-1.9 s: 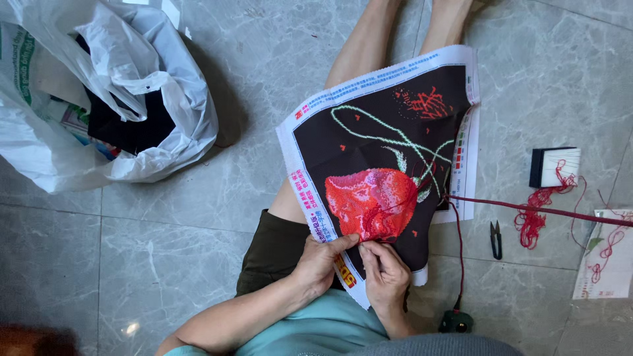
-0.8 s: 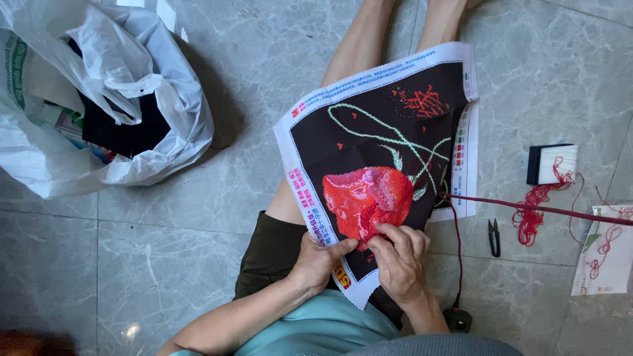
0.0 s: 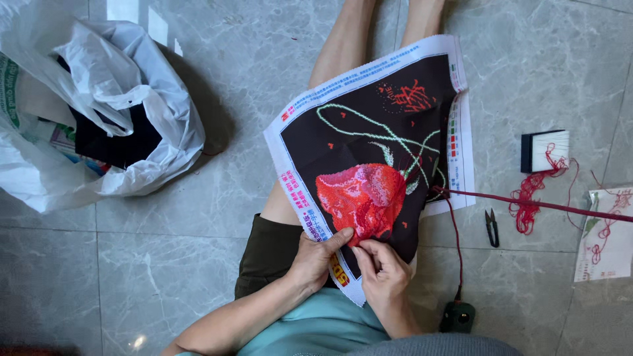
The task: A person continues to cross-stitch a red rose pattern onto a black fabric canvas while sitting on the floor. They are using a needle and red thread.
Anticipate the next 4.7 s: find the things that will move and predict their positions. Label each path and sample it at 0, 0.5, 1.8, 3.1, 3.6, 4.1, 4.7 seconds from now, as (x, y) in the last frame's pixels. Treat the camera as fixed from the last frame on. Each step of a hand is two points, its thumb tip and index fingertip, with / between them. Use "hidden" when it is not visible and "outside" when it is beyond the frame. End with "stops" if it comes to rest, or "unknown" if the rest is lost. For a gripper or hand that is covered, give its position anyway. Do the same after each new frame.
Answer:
left hand: (350, 232)/(343, 218) (351, 234)/(344, 219) (355, 239)/(343, 228) (354, 239)/(343, 225) (333, 221)/(329, 215) (329, 216)/(327, 212) (335, 223)/(327, 215)
right hand: (356, 248)/(363, 244) (361, 248)/(361, 243) (363, 249)/(361, 247) (365, 252)/(362, 250) (361, 264)/(358, 255) (377, 217)/(371, 206) (379, 254)/(376, 241)

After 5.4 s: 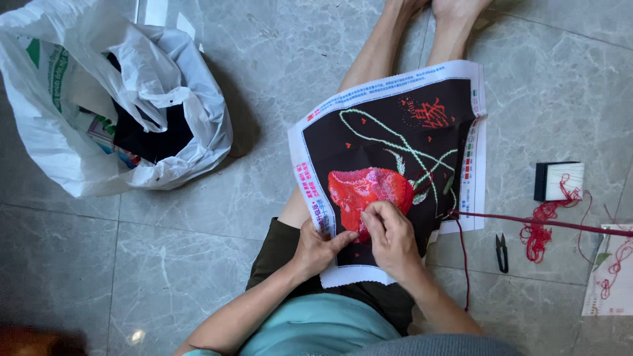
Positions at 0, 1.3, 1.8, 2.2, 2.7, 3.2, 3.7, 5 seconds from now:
needle with red thread: (363, 214) hidden (350, 224) (353, 226) (386, 244) (369, 244) stops
left hand: (359, 232)/(351, 224) (339, 228)/(337, 219) (348, 222)/(343, 218) (357, 236)/(350, 223) (353, 224)/(351, 211) (357, 234)/(354, 221) (359, 235)/(357, 223) (365, 238)/(361, 227)
right hand: (365, 215)/(364, 218) (609, 18)/(575, 16) (355, 225)/(349, 218) (355, 218)/(354, 218) (393, 248)/(386, 244) (373, 254)/(372, 249) stops

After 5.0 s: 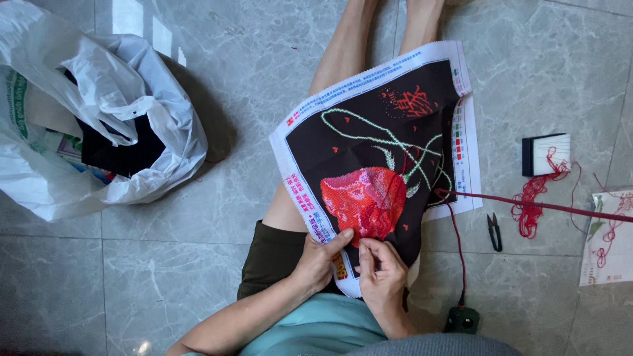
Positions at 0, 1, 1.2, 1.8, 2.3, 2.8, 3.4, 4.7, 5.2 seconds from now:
black cross-stitch canvas with red rose: (376, 166) (376, 166) (376, 167) (375, 167) (372, 168) (374, 167) (372, 166) (373, 165) (369, 153)
needle with red thread: (359, 237) (365, 240) (365, 241) (364, 239) (363, 238) (368, 240) (368, 239) (364, 236) (348, 218)
left hand: (350, 232)/(346, 221) (360, 235)/(356, 225) (361, 235)/(354, 227) (360, 235)/(350, 225) (360, 234)/(351, 226) (362, 241)/(356, 230) (360, 239)/(355, 222) (357, 233)/(351, 221) (346, 217)/(346, 216)
right hand: (364, 248)/(362, 240) (373, 249)/(368, 242) (373, 249)/(369, 242) (372, 250)/(367, 242) (370, 246)/(366, 241) (374, 247)/(373, 242) (376, 248)/(373, 241) (366, 244)/(376, 237) (350, 217)/(351, 215)

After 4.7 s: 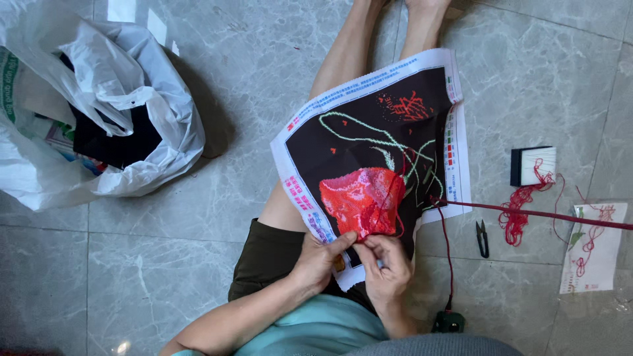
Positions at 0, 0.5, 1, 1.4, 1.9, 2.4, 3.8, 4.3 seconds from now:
black cross-stitch canvas with red rose: (372, 168) (370, 156) (369, 162) (371, 158) (371, 156) (373, 155) (365, 159) (364, 165)
needle with red thread: (361, 238) (347, 220) (373, 164) (358, 182) (340, 202) (340, 200) (345, 221) (350, 233)
left hand: (354, 235)/(348, 223) (345, 219)/(345, 217) (339, 212)/(333, 210) (325, 206)/(321, 204) (332, 206)/(329, 200) (341, 215)/(332, 201) (339, 224)/(336, 217) (344, 234)/(338, 232)
right hand: (362, 246)/(373, 240) (349, 219)/(350, 217) (388, 111)/(380, 118) (619, 39)/(588, 33) (346, 202)/(340, 197) (346, 195)/(344, 189) (356, 230)/(348, 221) (360, 246)/(353, 235)

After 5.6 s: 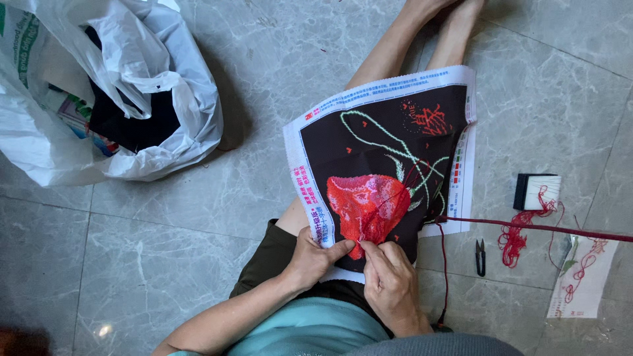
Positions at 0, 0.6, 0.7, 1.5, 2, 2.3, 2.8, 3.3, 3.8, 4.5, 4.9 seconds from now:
black cross-stitch canvas with red rose: (382, 176) (381, 175) (382, 175) (381, 175) (384, 162) (388, 165) (391, 165) (398, 172) stops
needle with red thread: (360, 241) (359, 239) (359, 238) (358, 238) (407, 250) (418, 262) (461, 269) (434, 281) (395, 270) (394, 260) (392, 261)
left hand: (353, 241)/(350, 238) (352, 240)/(348, 235) (352, 241)/(348, 232) (351, 239)/(348, 229) (348, 227)/(346, 209) (346, 224)/(348, 206) (365, 262)/(365, 241) (373, 248)/(372, 235) (381, 259)/(380, 248) stops
right hand: (371, 253)/(364, 240) (372, 251)/(362, 239) (373, 251)/(362, 239) (373, 251)/(362, 238) (409, 260)/(406, 256) (433, 260)/(431, 256) (477, 265)/(474, 260) (446, 276)/(443, 271) (397, 277)/(398, 268) (398, 271)/(397, 261) (397, 271)/(395, 262)

